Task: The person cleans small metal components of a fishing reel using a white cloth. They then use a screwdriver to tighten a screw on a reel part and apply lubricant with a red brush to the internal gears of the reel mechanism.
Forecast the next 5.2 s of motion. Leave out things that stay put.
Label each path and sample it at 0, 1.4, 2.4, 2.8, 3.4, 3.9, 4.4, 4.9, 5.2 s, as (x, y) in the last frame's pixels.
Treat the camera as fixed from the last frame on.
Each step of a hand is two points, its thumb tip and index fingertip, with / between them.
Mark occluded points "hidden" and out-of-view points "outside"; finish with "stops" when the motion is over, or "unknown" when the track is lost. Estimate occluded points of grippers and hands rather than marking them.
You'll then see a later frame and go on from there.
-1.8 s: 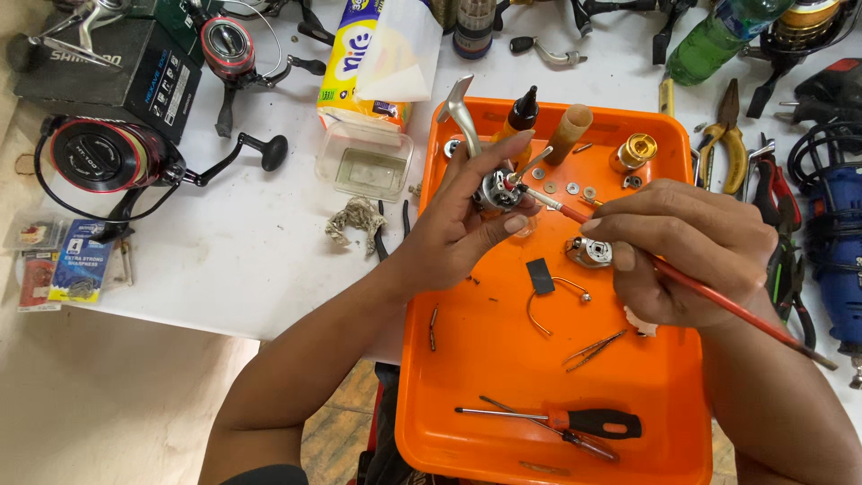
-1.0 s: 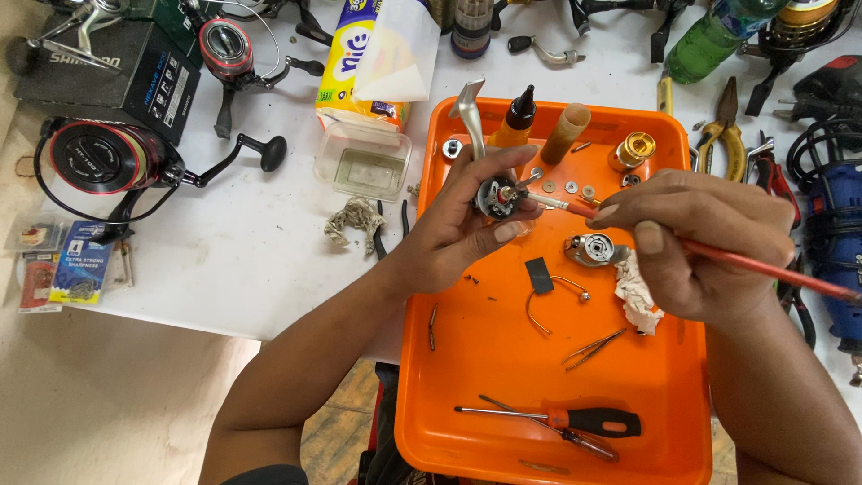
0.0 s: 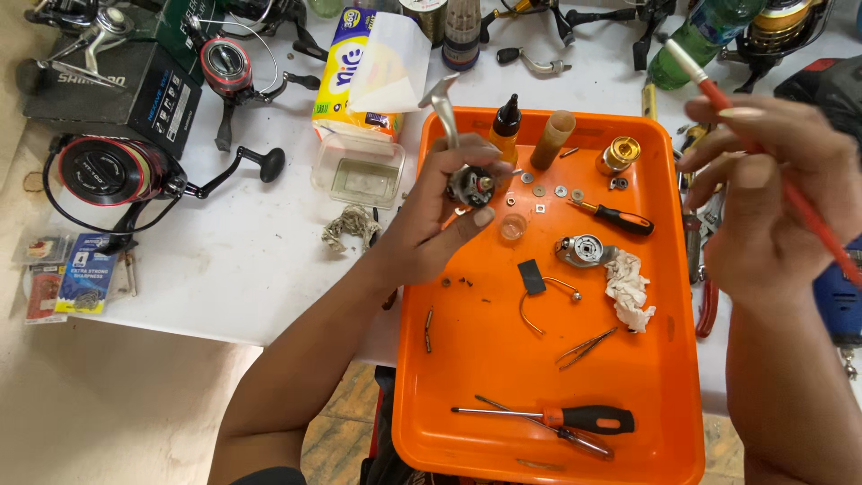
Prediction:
silver reel body with shaft: (470, 183) (286, 245) (278, 237) stops
red brush: (768, 164) (667, 281) (642, 273) (685, 210) (656, 195) (678, 187) (698, 176) (687, 176) (684, 183)
crumpled white cloth: (626, 288) (626, 288) (552, 278) (561, 225) (559, 221) (531, 253) (509, 300) (485, 305) (485, 305)
left hand: (486, 209)/(493, 160) (301, 260)/(278, 212) (564, 308)/(570, 270) (573, 210)/(542, 243) (563, 217)/(555, 211) (517, 247)/(542, 243) (513, 281)/(489, 284) (519, 274)/(525, 264) (488, 265)/(514, 262)
right hand: (759, 165)/(750, 121) (619, 320)/(642, 281) (580, 302)/(586, 293) (613, 226)/(625, 206) (592, 212)/(596, 203) (619, 204)/(628, 189) (646, 189)/(647, 172) (627, 197)/(634, 167) (628, 197)/(633, 169)

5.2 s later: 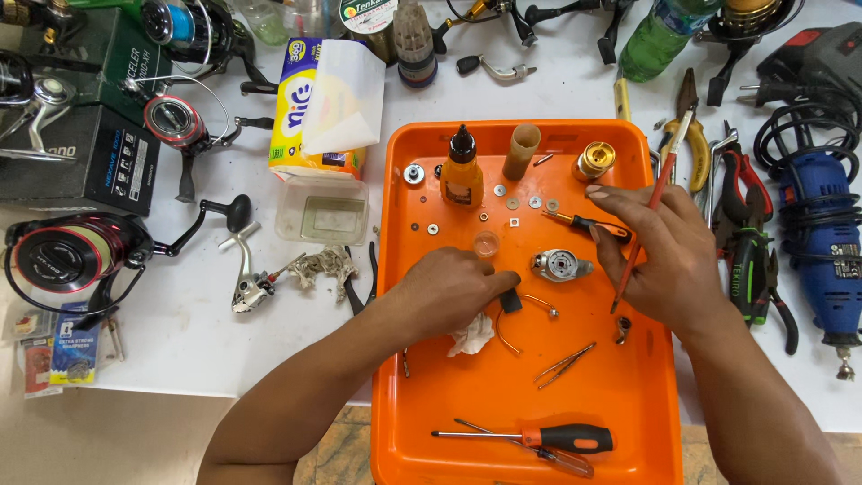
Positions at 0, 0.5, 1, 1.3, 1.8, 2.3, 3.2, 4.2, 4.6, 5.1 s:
red brush: (651, 209) (665, 205) (674, 199) (669, 201) (662, 194) (665, 200) (626, 249) (662, 232) (655, 212) (644, 209)
crumpled white cloth: (471, 334) (471, 334) (471, 334) (471, 334) (471, 334) (470, 334) (559, 293) (606, 310) (595, 311) (595, 311)
small black rectangular pad: (509, 299) (474, 246) (432, 254) (429, 250) (422, 262) (415, 275) stops
left hand: (468, 290)/(494, 285) (461, 255)/(458, 243) (419, 248)/(426, 251) (432, 253)/(410, 259) (451, 293)/(453, 265) (453, 329)/(464, 319) (529, 293)/(535, 275) (516, 284)/(491, 282) (500, 364)/(516, 341) (487, 369)/(478, 358)
right hand: (596, 224)/(597, 197) (603, 222)/(612, 194) (607, 223)/(615, 199) (606, 223)/(612, 199) (609, 209)/(608, 182) (609, 211)/(609, 184) (570, 281)/(573, 275) (599, 270)/(611, 245) (612, 230)/(603, 204) (596, 231)/(599, 209)

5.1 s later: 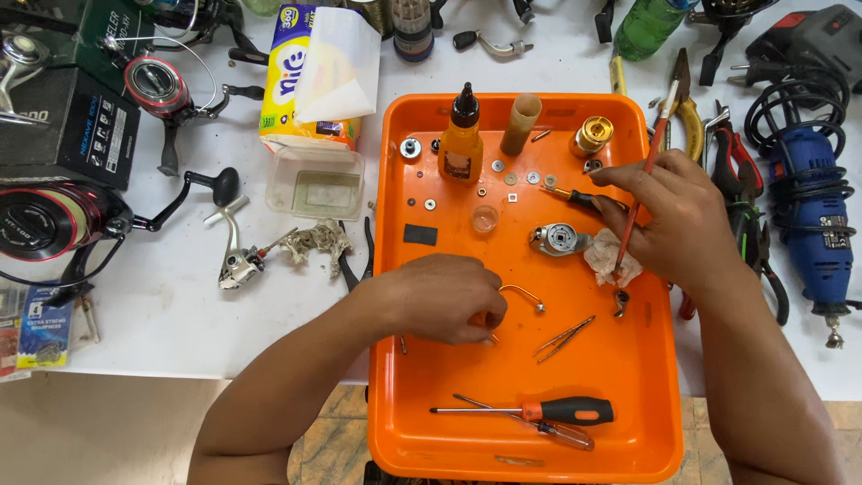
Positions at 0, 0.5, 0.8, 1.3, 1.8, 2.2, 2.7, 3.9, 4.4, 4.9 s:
red brush: (645, 175) (596, 209) (602, 204) (620, 209) (643, 222) (725, 154) (690, 139) (625, 115) (636, 118) (636, 118)
crumpled white cloth: (610, 257) (610, 257) (610, 257) (610, 257) (610, 257) (610, 257) (610, 257) (610, 257) (591, 274) (530, 231)
silver reel rotor: (559, 238) (557, 239) (552, 238) (539, 250) (543, 260) (534, 254) (462, 195) (504, 238) stops
left hand: (487, 341)/(477, 331) (476, 240)/(472, 220) (491, 249)/(493, 226) (530, 275)/(532, 229) (533, 278)/(550, 214) (525, 268)/(540, 233) (468, 216)/(462, 170) (502, 260)/(515, 218) (502, 254)/(516, 215) (515, 250)/(518, 216)
right hand: (596, 200)/(600, 177) (553, 260)/(558, 216) (557, 252)/(555, 211) (538, 272)/(550, 223) (537, 293)/(559, 233) (679, 221)/(647, 139) (653, 168)/(632, 137) (629, 166)/(640, 147) (600, 275)/(606, 263) (517, 240)/(528, 233)

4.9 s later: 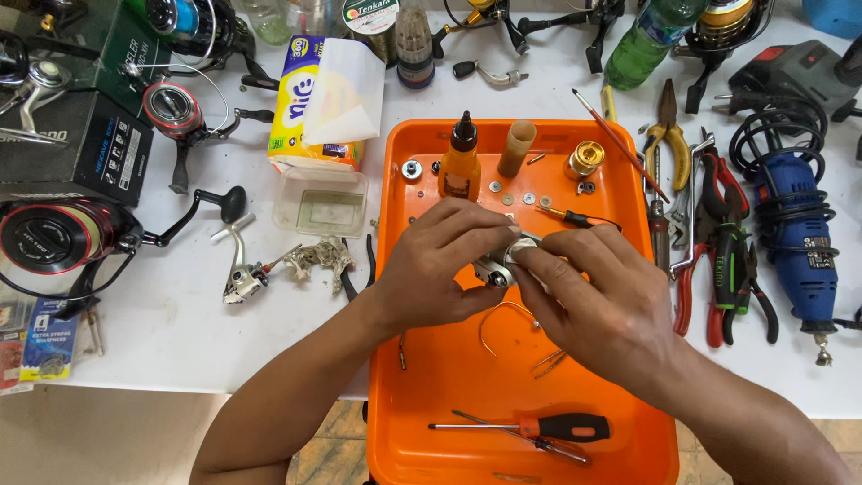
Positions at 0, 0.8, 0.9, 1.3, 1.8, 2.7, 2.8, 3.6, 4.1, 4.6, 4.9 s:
crumpled white cloth: (520, 249) (524, 239) (523, 238) (542, 237) (530, 243) (536, 223) (522, 228) (536, 248) (532, 243) (544, 269) (631, 238)
left hand: (511, 267)/(514, 235) (495, 245)/(503, 222) (498, 249)/(503, 224) (496, 243)/(508, 220) (497, 245)/(503, 217) (496, 237)/(504, 211) (497, 236)/(501, 210) (513, 253)/(514, 216) (495, 238)/(505, 215) (507, 247)/(508, 223) (503, 236)/(503, 224)
right hand: (513, 258)/(523, 252) (512, 232)/(521, 239) (517, 237)/(520, 242) (523, 230)/(530, 234) (518, 237)/(523, 238) (514, 222)/(521, 222) (506, 237)/(508, 239) (523, 245)/(516, 248) (532, 229)/(524, 223) (530, 264)/(521, 248) (599, 218)/(607, 211)

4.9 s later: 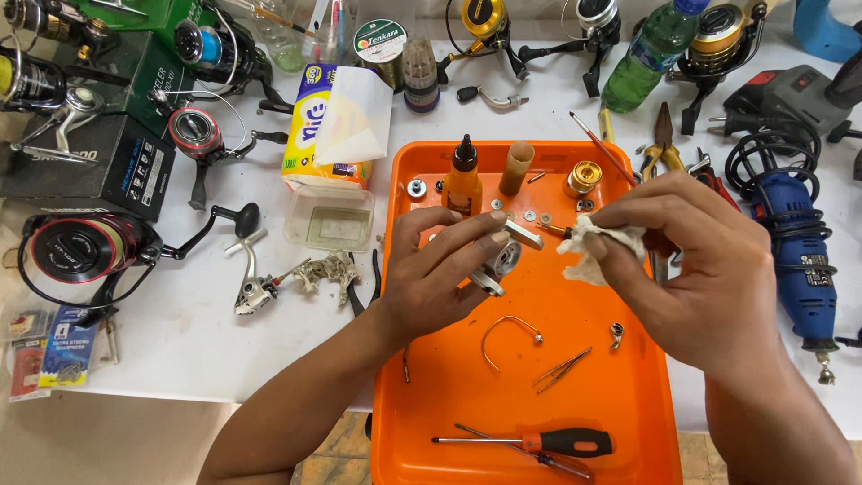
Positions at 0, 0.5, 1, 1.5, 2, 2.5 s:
crumpled white cloth: (598, 248) (525, 246) (583, 259) (542, 248) (501, 238) (490, 253)
silver reel rotor: (502, 256) (508, 275) (498, 262) (477, 226) (469, 225) (484, 228)
left hand: (501, 250)/(500, 239) (510, 272)/(511, 254) (516, 274)/(489, 241) (490, 251)/(479, 211) (477, 234)/(469, 217) (463, 277)/(493, 195)
right hand: (590, 234)/(597, 227) (540, 256)/(522, 238) (568, 257)/(581, 239) (535, 255)/(549, 230) (500, 242)/(504, 233) (495, 257)/(486, 252)

